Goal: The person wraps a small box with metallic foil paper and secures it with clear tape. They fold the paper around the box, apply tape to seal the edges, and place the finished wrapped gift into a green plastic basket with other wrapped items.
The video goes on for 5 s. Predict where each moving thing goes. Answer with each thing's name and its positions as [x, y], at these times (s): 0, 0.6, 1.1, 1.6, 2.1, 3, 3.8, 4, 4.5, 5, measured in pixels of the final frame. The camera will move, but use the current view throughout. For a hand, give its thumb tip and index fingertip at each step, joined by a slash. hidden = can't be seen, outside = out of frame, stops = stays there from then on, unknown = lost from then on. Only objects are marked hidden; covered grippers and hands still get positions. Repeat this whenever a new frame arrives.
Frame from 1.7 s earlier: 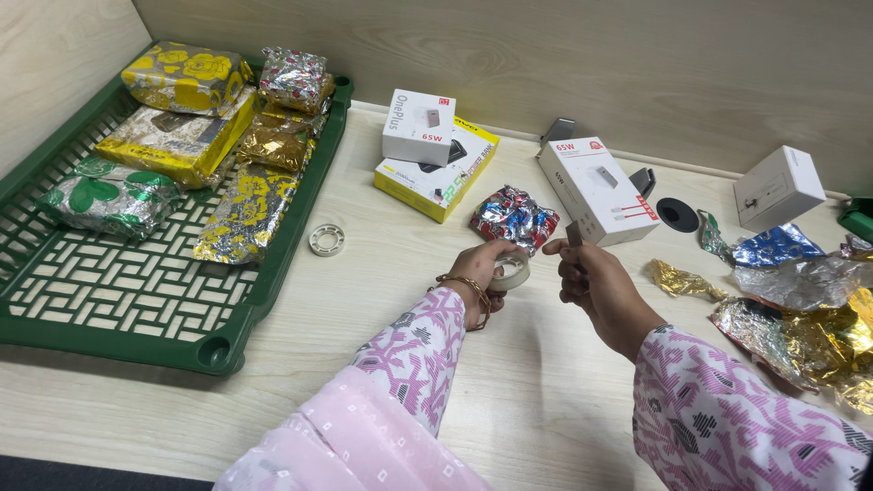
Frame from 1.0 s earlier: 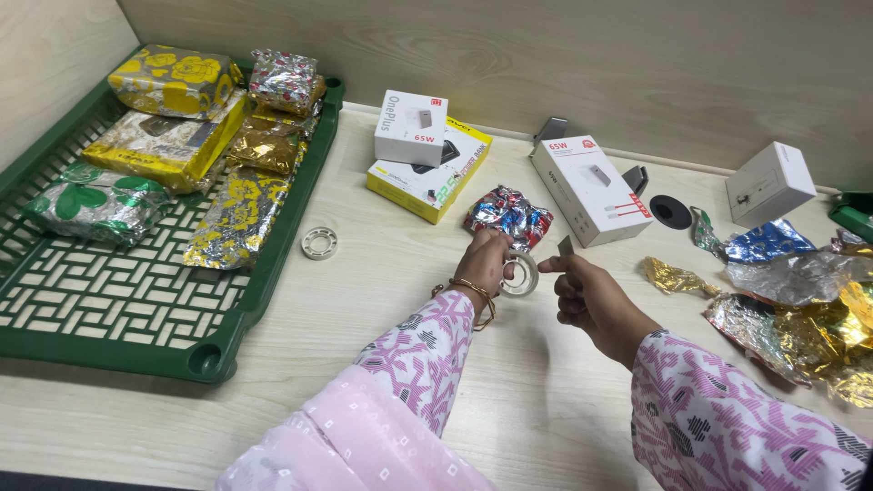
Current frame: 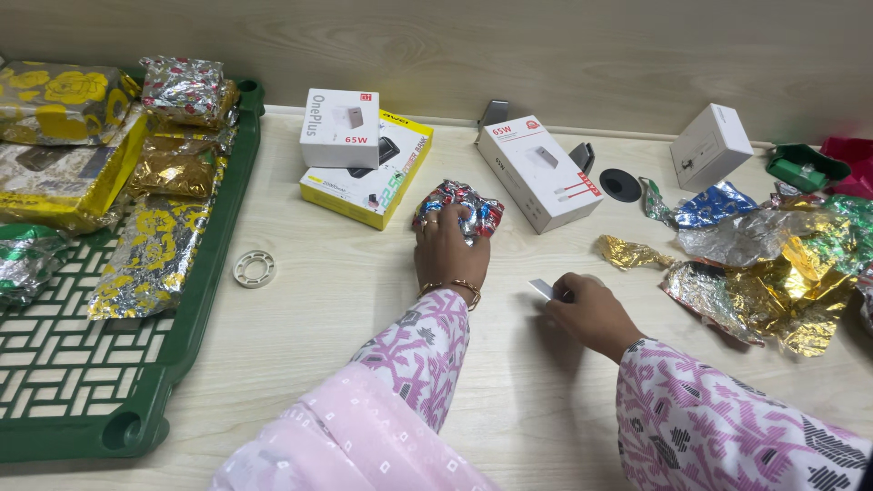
metal cutter blade: [544, 289] [520, 298] [525, 320] stops
gift wrapped in red and blue heart foil: [460, 214] [459, 216] [439, 236] [387, 183] [394, 243] [401, 303] [212, 229] [194, 223] [133, 232] [159, 237]
left hand: [479, 240]/[463, 215] [480, 264]/[457, 215] [464, 258]/[435, 223] [351, 175]/[397, 183] [376, 188]/[397, 202] [371, 247]/[380, 246] [235, 221]/[246, 207] [221, 221]/[229, 203] [154, 211]/[167, 212] [187, 233]/[193, 226]
right hand: [548, 306]/[558, 300] [526, 319]/[538, 307] [513, 296]/[530, 283] [461, 211]/[459, 200] [455, 241]/[472, 210] [465, 276]/[463, 239] [303, 217]/[303, 202] [290, 213]/[292, 203] [258, 216]/[261, 207] [250, 236]/[258, 227]

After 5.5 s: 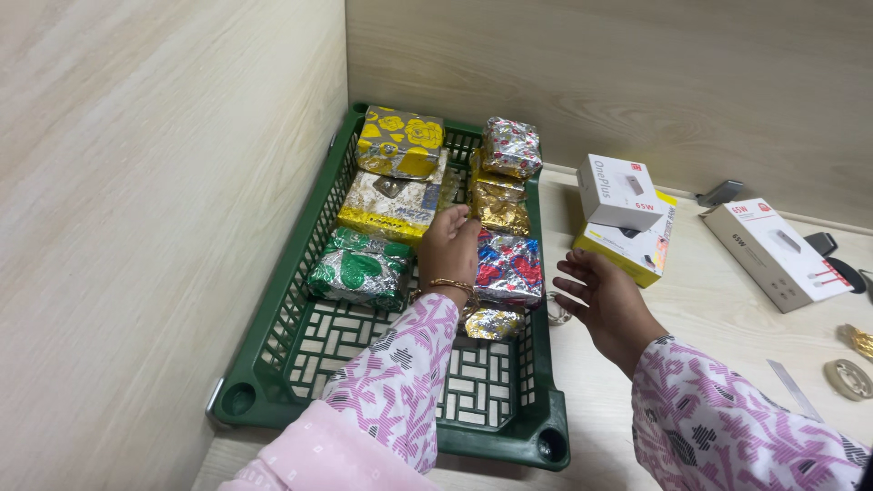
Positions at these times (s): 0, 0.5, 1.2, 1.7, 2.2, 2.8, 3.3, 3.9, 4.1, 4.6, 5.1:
yellow and white power bank box: [628, 239] [628, 239] [628, 239] [628, 239] [628, 239] [628, 239] [659, 241] [767, 336] [774, 343] [755, 348] [742, 346]
small white OnePlus charger box: [619, 192] [619, 192] [619, 192] [619, 192] [619, 192] [619, 192] [619, 192] [784, 293] [797, 303] [766, 277] [733, 258]
long white and red 65W charger box: [776, 252] [776, 252] [776, 252] [776, 252] [812, 262] [797, 259] [783, 259] stops
left hand: [475, 219]/[465, 207] [567, 209]/[599, 209] [733, 293]/[737, 299] [748, 300]/[741, 301] [726, 308]/[715, 306] [660, 294]/[616, 295] [642, 286]/[638, 253] [722, 361]/[704, 342] [727, 378]/[710, 353] [721, 381]/[694, 359] [717, 384]/[692, 361]
right hand: [586, 255]/[571, 258] [703, 253]/[667, 254] [836, 313]/[813, 313] [851, 316]/[824, 316] [780, 316]/[832, 273] [784, 308]/[832, 273] [786, 319]/[816, 275] [778, 319]/[790, 270] [737, 359]/[726, 309] [747, 321]/[732, 296] [704, 323]/[715, 284]

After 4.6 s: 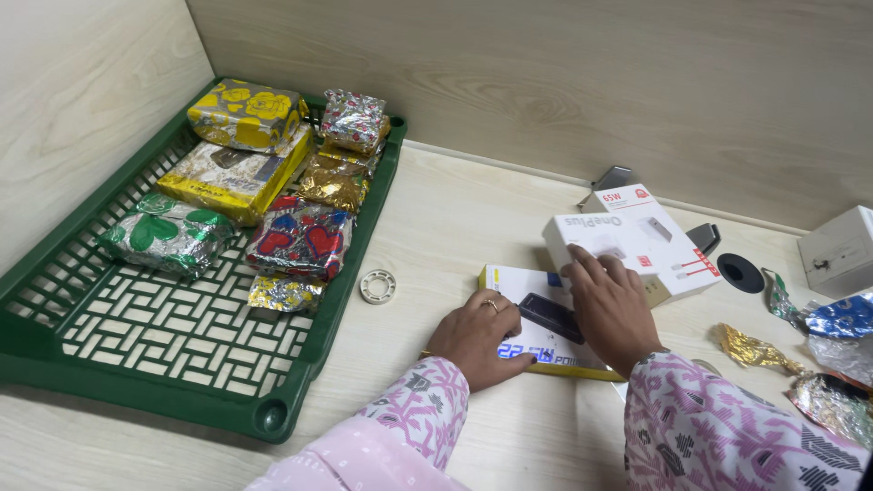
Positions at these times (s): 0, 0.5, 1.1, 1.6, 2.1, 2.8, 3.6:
yellow and white power bank box: [551, 322] [539, 319] [524, 317] [503, 308] stops
small white OnePlus charger box: [603, 252] [592, 234] stops
bunch of gold, silver and green foil sheets: [835, 389] [835, 389] [835, 389] [835, 389] [835, 389] outside [776, 275]
left hand: [529, 358]/[510, 335] [527, 361]/[511, 337] [509, 337]/[489, 323] [620, 333]/[617, 325] outside outside [866, 310]/[837, 304]
right hand: [582, 298]/[570, 272] [546, 301]/[569, 262] [565, 335]/[584, 304] [646, 351]/[659, 330] outside outside outside

